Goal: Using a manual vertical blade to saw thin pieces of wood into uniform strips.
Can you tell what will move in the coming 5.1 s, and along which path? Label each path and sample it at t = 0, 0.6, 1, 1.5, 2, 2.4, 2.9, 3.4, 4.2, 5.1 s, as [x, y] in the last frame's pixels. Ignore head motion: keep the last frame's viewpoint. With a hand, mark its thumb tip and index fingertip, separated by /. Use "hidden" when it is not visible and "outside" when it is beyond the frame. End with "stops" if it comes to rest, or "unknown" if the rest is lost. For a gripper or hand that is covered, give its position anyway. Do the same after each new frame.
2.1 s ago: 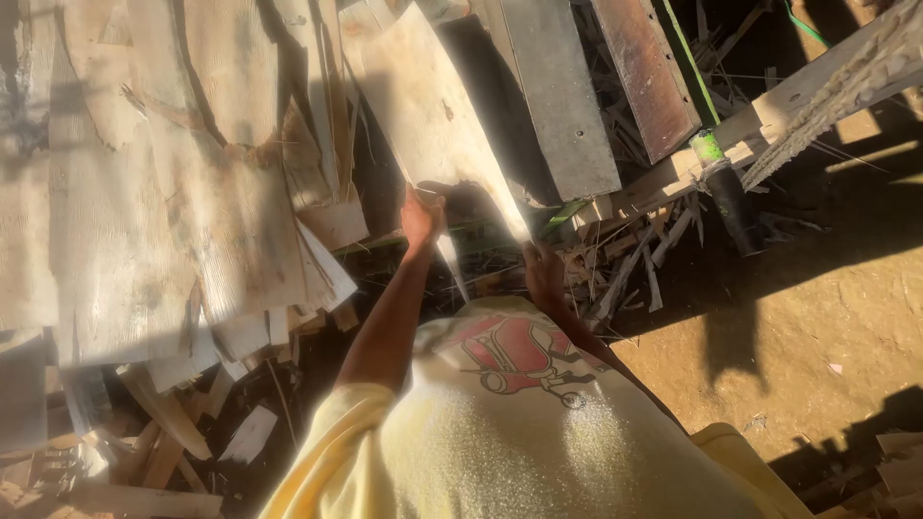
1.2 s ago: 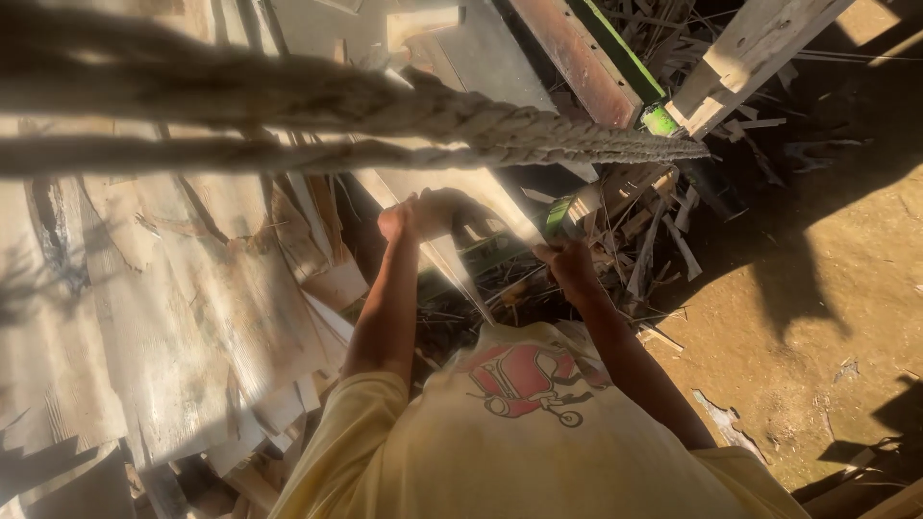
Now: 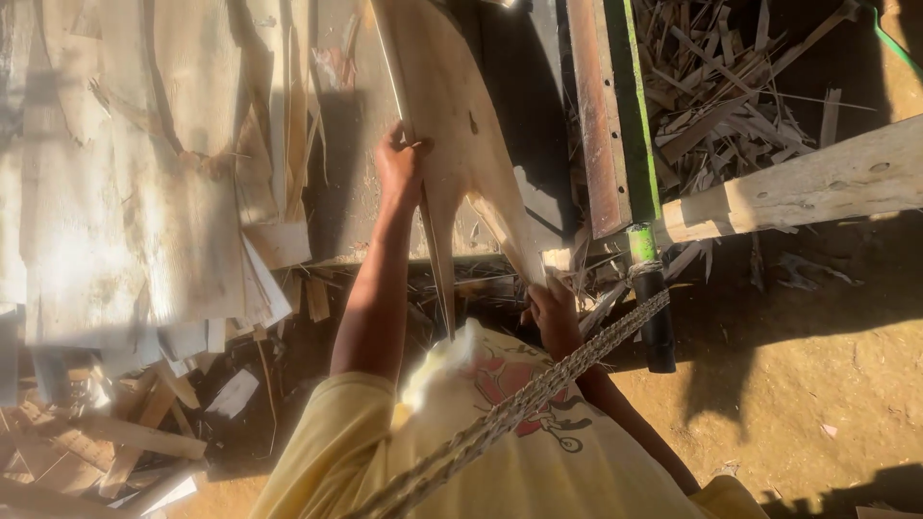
green cutter blade lever with black handle: [627, 166] [627, 166] [627, 166] [627, 166] [627, 166] [627, 166] [627, 166] [569, 155] stops
wide forked veneer sheet with small knot: [450, 123] [391, 117] [472, 85] [433, 110] [420, 122] [381, 133] [333, 129] [396, 113] [429, 120] [312, 121]
long forked veneer sheet with brown stain: [392, 65] outside outside [332, 50] [318, 78] [260, 58] [170, 61] [256, 124] [293, 126] [252, 89]
left hand: [427, 145]/[421, 123] [368, 156]/[358, 135] [425, 113]/[416, 105] [394, 130]/[391, 136] [395, 153]/[372, 146] [387, 158]/[388, 162] [317, 157]/[324, 164] [402, 134]/[407, 151] [433, 144]/[443, 157] [370, 143]/[333, 116]
right hand: [533, 285]/[530, 297] [489, 272]/[484, 280] [516, 266]/[511, 274] [532, 253]/[545, 224] [432, 257]/[442, 224] [456, 262]/[439, 229] [493, 284]/[495, 230] [607, 253]/[611, 220] [564, 290]/[601, 242] [571, 282]/[588, 257]

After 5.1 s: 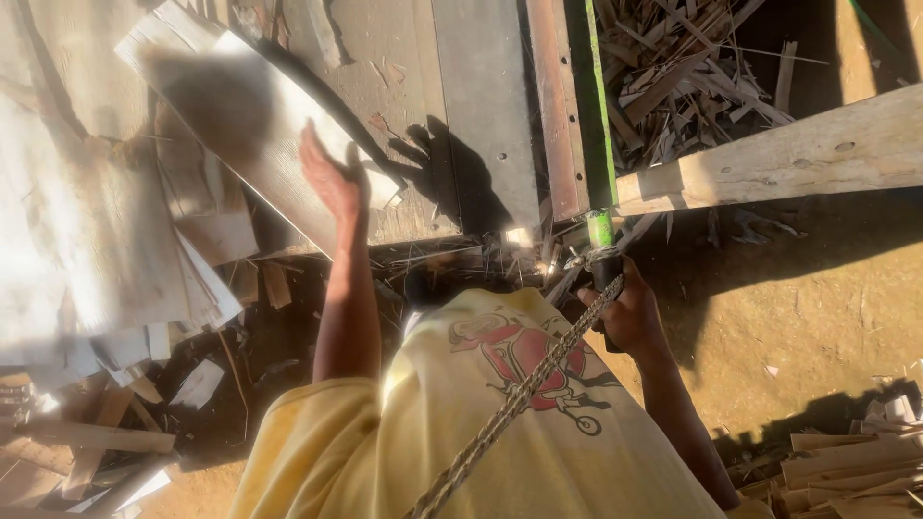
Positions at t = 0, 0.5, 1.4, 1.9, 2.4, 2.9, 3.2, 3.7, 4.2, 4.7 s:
green cutter blade lever with black handle: [584, 159] [583, 145] [576, 140] [576, 158] [571, 159] [573, 159] [564, 155] [575, 150] [588, 150] [579, 163]
wide forked veneer sheet with small knot: [281, 123] [281, 134] [331, 113] [453, 107] [479, 87] [480, 92] [477, 92] [435, 95] [478, 81] [488, 94]
long forked veneer sheet with brown stain: [216, 123] [255, 155] stops
left hand: [350, 141]/[306, 117] [423, 146]/[417, 142] [313, 194]/[296, 181] [415, 165]/[400, 145] [439, 130]/[426, 104] [439, 129]/[428, 102] [431, 129]/[422, 98] [499, 144]/[452, 107] [447, 130]/[448, 123] [450, 134]/[447, 108]
right hand: [583, 292]/[599, 263] [581, 294]/[600, 264] [574, 294]/[587, 268] [576, 300]/[583, 268] [573, 295]/[586, 255] [571, 280]/[586, 251] [568, 283]/[574, 263] [576, 284]/[589, 262] [593, 296]/[601, 263] [585, 290]/[593, 263]

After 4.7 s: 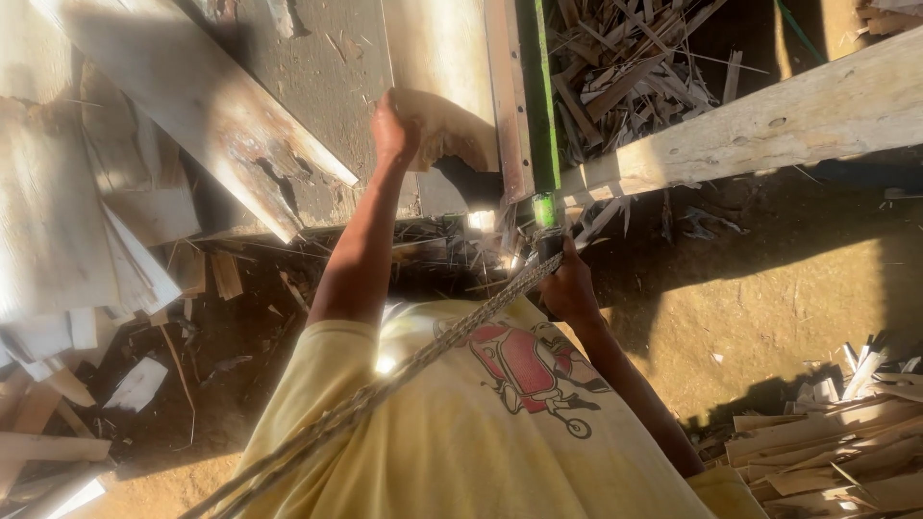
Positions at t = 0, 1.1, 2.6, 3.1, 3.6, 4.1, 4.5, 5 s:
green cutter blade lever with black handle: [532, 144] [513, 147] [533, 133] [528, 139] [510, 155] [510, 167] [521, 169] [510, 172]
wide forked veneer sheet with small knot: [444, 79] [424, 84] [389, 67] [446, 81] [453, 97] [456, 110] [460, 112] [451, 113]
left hand: [407, 118]/[403, 93] [391, 141]/[388, 105] [341, 105]/[356, 104] [427, 127]/[408, 90] [433, 124]/[423, 86] [430, 115]/[430, 86] [427, 115]/[435, 90] [430, 118]/[424, 93]
right hand: [541, 268]/[547, 241] [523, 267]/[535, 249] [538, 271]/[551, 245] [536, 277]/[548, 247] [513, 281]/[526, 244] [500, 282]/[518, 253] [523, 283]/[539, 246] [505, 285]/[521, 260]

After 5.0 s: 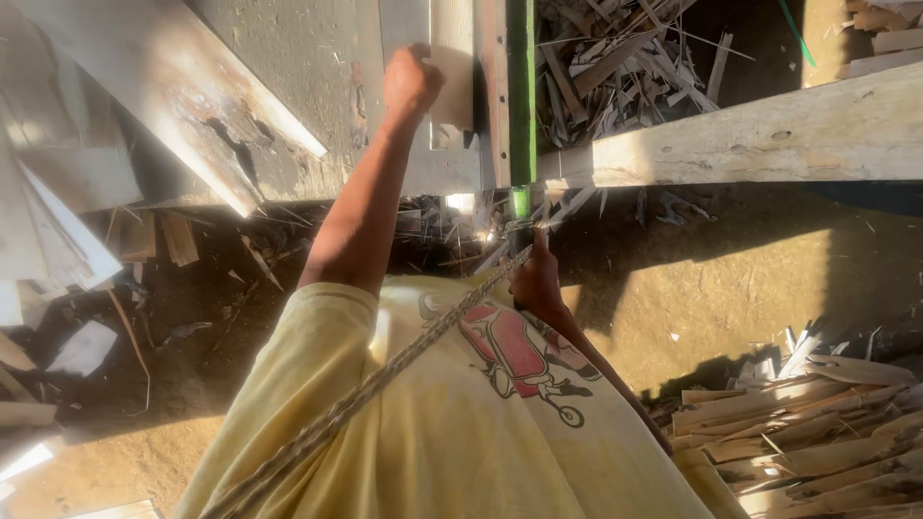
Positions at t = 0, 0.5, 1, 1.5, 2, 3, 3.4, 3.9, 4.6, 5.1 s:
green cutter blade lever with black handle: [515, 137] [532, 132] [547, 133] [506, 122] [485, 89] [515, 89] stops
wide forked veneer sheet with small knot: [453, 65] [347, 26] [352, 62] [310, 52] [160, 42] [211, 74] stops
veneer strip with orange-stained end: hidden hidden hidden hidden hidden hidden hidden [535, 56] outside outside
left hand: [431, 68]/[425, 39] [387, 41]/[393, 44] [406, 60]/[402, 68] [380, 44]/[383, 52] [248, 69]/[218, 53] [437, 109]/[420, 69] [436, 111]/[418, 71] [437, 118]/[424, 84] [553, 17]/outside outside
right hand: [502, 258]/[520, 233] [520, 260]/[539, 236] [542, 261]/[558, 224] [506, 244]/[515, 218] [489, 237]/[518, 184] [454, 149]/[446, 143] [472, 148]/[468, 148] [519, 167]/[519, 172] [565, 145]/[566, 145] [527, 157]/[523, 146]

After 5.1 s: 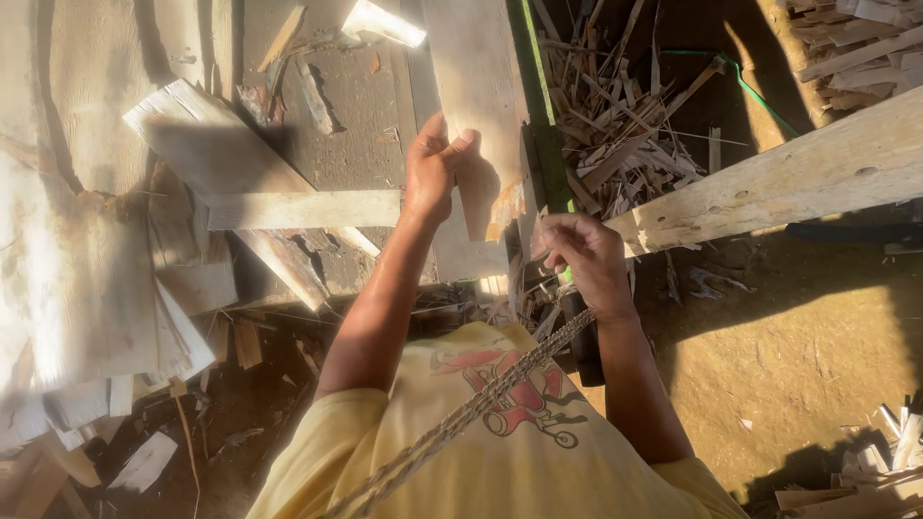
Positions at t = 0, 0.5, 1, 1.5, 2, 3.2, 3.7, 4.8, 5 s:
green cutter blade lever with black handle: [548, 180] [542, 192] [530, 207] [529, 218] [517, 220] [525, 209] [533, 212] [482, 156] [482, 156]
veneer strip with orange-stained end: [476, 101] [458, 145] [457, 164] [468, 180] [472, 177] [383, 167] [398, 180] [268, 272] [258, 268]
left hand: [470, 130]/[470, 114] [461, 176]/[454, 169] [457, 191]/[429, 150] [462, 186]/[435, 145] [464, 179]/[440, 136] [428, 177]/[413, 174] [436, 182]/[434, 192] [330, 276]/[332, 272] [321, 272]/[323, 267]
right hand: [549, 233]/[544, 225] [582, 256]/[587, 230] [539, 334]/[566, 283] [544, 334]/[569, 282] [525, 329]/[536, 291] [532, 326]/[549, 297] [548, 330]/[561, 297] [412, 309]/[420, 262] [336, 260]/[341, 194]

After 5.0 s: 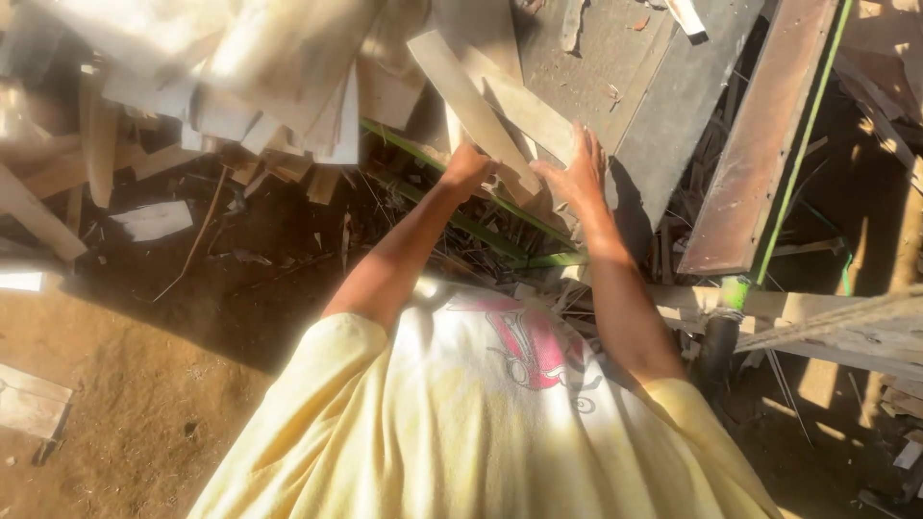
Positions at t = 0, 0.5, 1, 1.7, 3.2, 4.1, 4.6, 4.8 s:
green cutter blade lever with black handle: [757, 173] [757, 173] [757, 173] [757, 173] [709, 247] [656, 255] [707, 245] [706, 250]
wide forked veneer sheet with small knot: [531, 115] [489, 62] outside outside hidden hidden hidden hidden
long forked veneer sheet with brown stain: [476, 36] [476, 36] [478, 42] [543, 27] [598, 187] [592, 213] [582, 147] [543, 122]
veneer strip with orange-stained end: [473, 115] [444, 81] outside outside hidden hidden hidden hidden
left hand: [499, 161]/[498, 160] [463, 147]/[465, 145] [279, 2]/outside [540, 88]/[519, 47] [609, 192]/[613, 144] [625, 162]/[621, 176] [618, 156]/[604, 142] [573, 120]/[568, 127]
right hand: [533, 162]/[579, 119] [514, 146]/[523, 147] [421, 99]/[452, 59] [535, 196]/[530, 166] [635, 337]/[672, 308] [582, 332]/[622, 315] [622, 335]/[657, 313] [621, 341]/[653, 322]

